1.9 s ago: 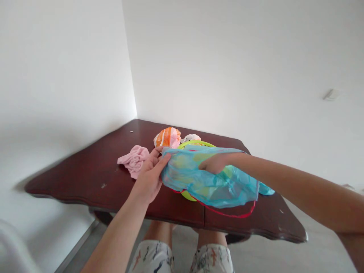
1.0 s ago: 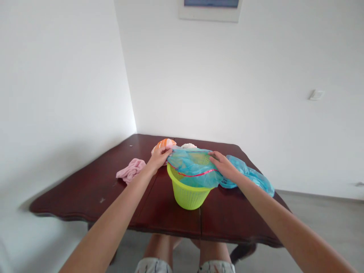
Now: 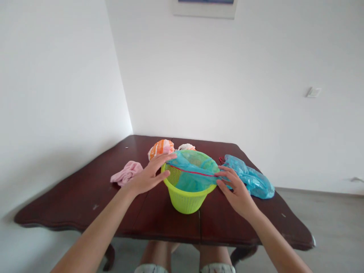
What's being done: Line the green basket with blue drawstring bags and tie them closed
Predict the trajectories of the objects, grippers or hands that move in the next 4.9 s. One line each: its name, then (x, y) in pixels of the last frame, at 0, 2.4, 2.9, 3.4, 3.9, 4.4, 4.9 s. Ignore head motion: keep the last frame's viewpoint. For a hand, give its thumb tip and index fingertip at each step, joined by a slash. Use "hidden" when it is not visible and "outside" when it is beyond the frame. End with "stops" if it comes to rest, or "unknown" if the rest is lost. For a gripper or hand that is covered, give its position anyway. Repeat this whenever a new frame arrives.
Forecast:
orange and white stuffed plastic bag: (161, 149) (161, 149) (164, 150) (160, 143) (183, 139) (199, 175) (194, 179)
left hand: (170, 170)/(174, 156) (193, 153)/(193, 151) (172, 155)/(159, 141) (159, 143)/(154, 138) (173, 138)/(181, 133) (204, 178)/(201, 174) (203, 175)/(202, 169)
right hand: (218, 179)/(214, 175) (194, 162)/(193, 165) (225, 212)/(220, 217) (218, 213)/(216, 216) stops

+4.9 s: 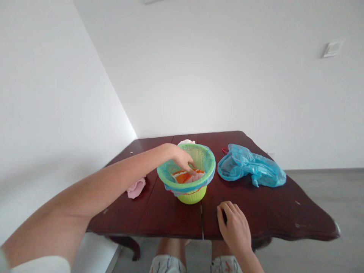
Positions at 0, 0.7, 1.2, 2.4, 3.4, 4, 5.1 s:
blue plastic bag with red drawstring: (187, 171) (185, 170) (183, 170) (180, 166) (175, 174) (178, 177) (187, 178)
orange and white stuffed plastic bag: (187, 177) (181, 187) stops
left hand: (196, 171)/(196, 166) (170, 192)/(172, 190) (171, 176)/(170, 180) (188, 178)/(190, 181) (157, 170)/(162, 181) (166, 172)/(167, 174) (172, 164)/(174, 168)
right hand: (219, 207)/(219, 212) (218, 209)/(217, 211) (218, 209)/(218, 213) (206, 182)/(198, 172) (185, 175)/(186, 181) (181, 182)/(182, 180) (202, 156)/(200, 161)

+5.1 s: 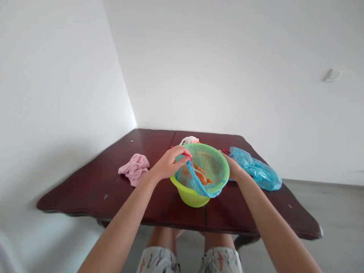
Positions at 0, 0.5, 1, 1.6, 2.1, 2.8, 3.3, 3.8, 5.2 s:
blue plastic bag with red drawstring: (200, 172) (200, 175) (202, 174) (202, 175) (202, 169) (203, 178) (195, 181) (198, 184) (198, 186)
orange and white stuffed plastic bag: (195, 177) (195, 177) (195, 177) (195, 177) (195, 177) (195, 177) (195, 177) (195, 177) (200, 184)
left hand: (190, 156)/(190, 161) (189, 155)/(188, 163) (188, 152)/(186, 160) (189, 156)/(190, 164) (192, 159)/(192, 165) (171, 144)/(174, 154) (162, 147)/(175, 146) (159, 161)/(146, 172) (221, 149)/(199, 108)
right hand: (215, 153)/(210, 158) (213, 161)/(212, 161) unknown

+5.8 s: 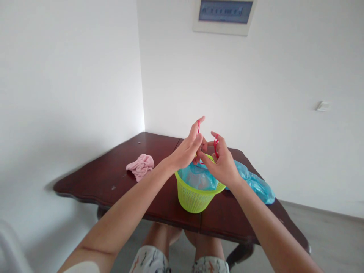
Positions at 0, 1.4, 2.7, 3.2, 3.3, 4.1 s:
blue plastic bag with red drawstring: (198, 178) (196, 177) (198, 151) (202, 160) stops
orange and white stuffed plastic bag: (199, 182) (192, 179) hidden (198, 163) (198, 163) (202, 165)
left hand: (204, 134)/(205, 118) (200, 135)/(197, 149) (184, 125)/(199, 136) (209, 148)/(209, 151) (210, 147)/(210, 151) (208, 143)/(205, 153)
right hand: (199, 153)/(209, 133) (190, 165)/(197, 170) (195, 150)/(199, 136) (205, 139)/(214, 128) (206, 139)/(215, 128) (219, 137)/(220, 126)

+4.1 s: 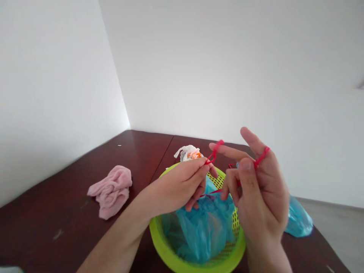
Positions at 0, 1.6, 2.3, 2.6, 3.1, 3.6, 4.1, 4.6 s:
blue plastic bag with red drawstring: (204, 226) (203, 229) (199, 220) (196, 218) (196, 215) (198, 215) (196, 217) (198, 220)
orange and white stuffed plastic bag: (204, 232) (203, 236) (197, 231) (196, 229) (196, 227) (198, 229) (197, 229) (200, 229)
left hand: (214, 163)/(209, 183) (220, 180)/(204, 199) (215, 157)/(221, 173) (213, 162)/(215, 170) (218, 171)/(208, 167) (211, 169)/(212, 163) (211, 166)/(203, 166) (213, 194)/(203, 181)
right hand: (244, 159)/(246, 130) (213, 177)/(214, 158) (217, 176)/(216, 184) (229, 170)/(232, 187) (247, 166)/(242, 198) (210, 187)/(220, 210) (203, 193)/(213, 212) (205, 190)/(212, 170)

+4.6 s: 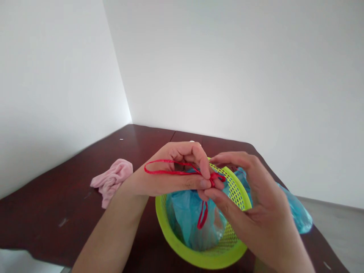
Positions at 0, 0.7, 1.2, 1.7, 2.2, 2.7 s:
blue plastic bag with red drawstring: (198, 216) (203, 217) (206, 218) (213, 228) (216, 225) (219, 216)
orange and white stuffed plastic bag: (200, 225) (201, 227) (203, 227) (206, 234) (206, 234) (208, 231)
left hand: (215, 190)/(204, 176) (210, 181)/(223, 176) (212, 185)/(216, 184) (219, 199)/(220, 209) (224, 201)/(245, 198) (209, 209)/(226, 210)
right hand: (206, 186)/(214, 166) (207, 178)/(205, 187) (219, 175)/(207, 189) (213, 176)/(197, 173) (244, 150)/(230, 174) (276, 135)/(281, 160)

